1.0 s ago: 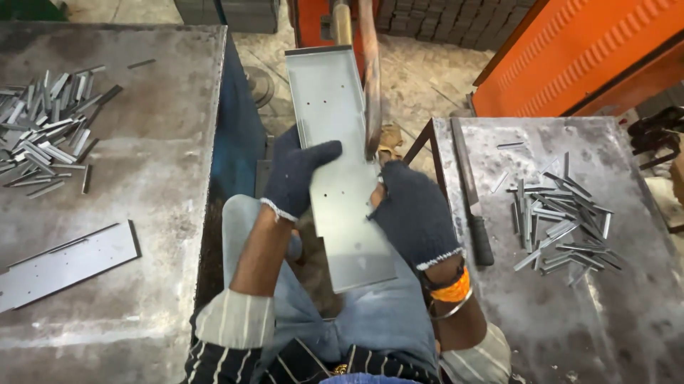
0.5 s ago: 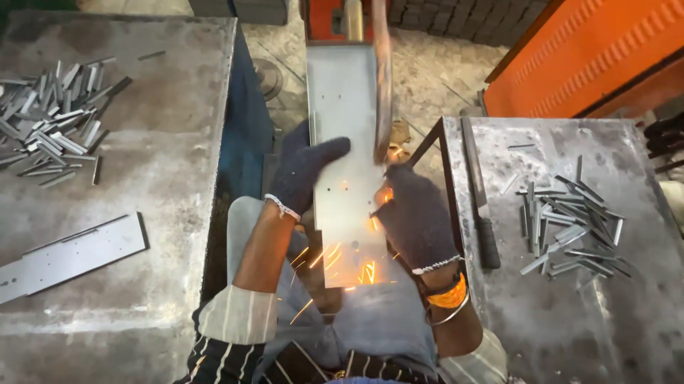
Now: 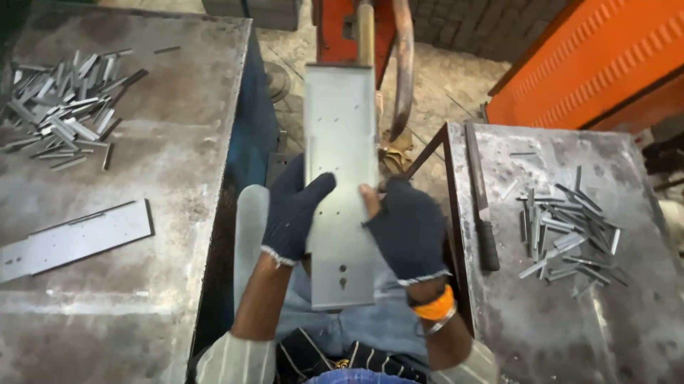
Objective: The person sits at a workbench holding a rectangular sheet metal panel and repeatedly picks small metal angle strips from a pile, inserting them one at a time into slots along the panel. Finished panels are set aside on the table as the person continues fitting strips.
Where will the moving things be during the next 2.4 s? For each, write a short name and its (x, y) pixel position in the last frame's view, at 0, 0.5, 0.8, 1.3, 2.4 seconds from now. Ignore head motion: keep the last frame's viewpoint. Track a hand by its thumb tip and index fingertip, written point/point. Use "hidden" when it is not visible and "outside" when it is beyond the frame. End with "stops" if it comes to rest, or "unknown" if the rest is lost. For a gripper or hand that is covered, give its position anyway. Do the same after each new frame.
rectangular sheet metal panel: (341, 186) (121, 334) outside outside outside
rectangular sheet metal panel: (73, 242) (73, 242) (73, 242) (91, 226) (218, 198)
small metal angle strip: hidden (209, 290) (209, 287) (225, 270) (288, 216)
left hand: (331, 177)/(327, 153) (105, 341)/(94, 337) outside (199, 223)/(158, 210) (225, 201)/(205, 196)
right hand: (364, 188)/(385, 205) (216, 300)/(236, 293) (216, 296)/(233, 290) (227, 276)/(247, 274) (294, 219)/(292, 212)

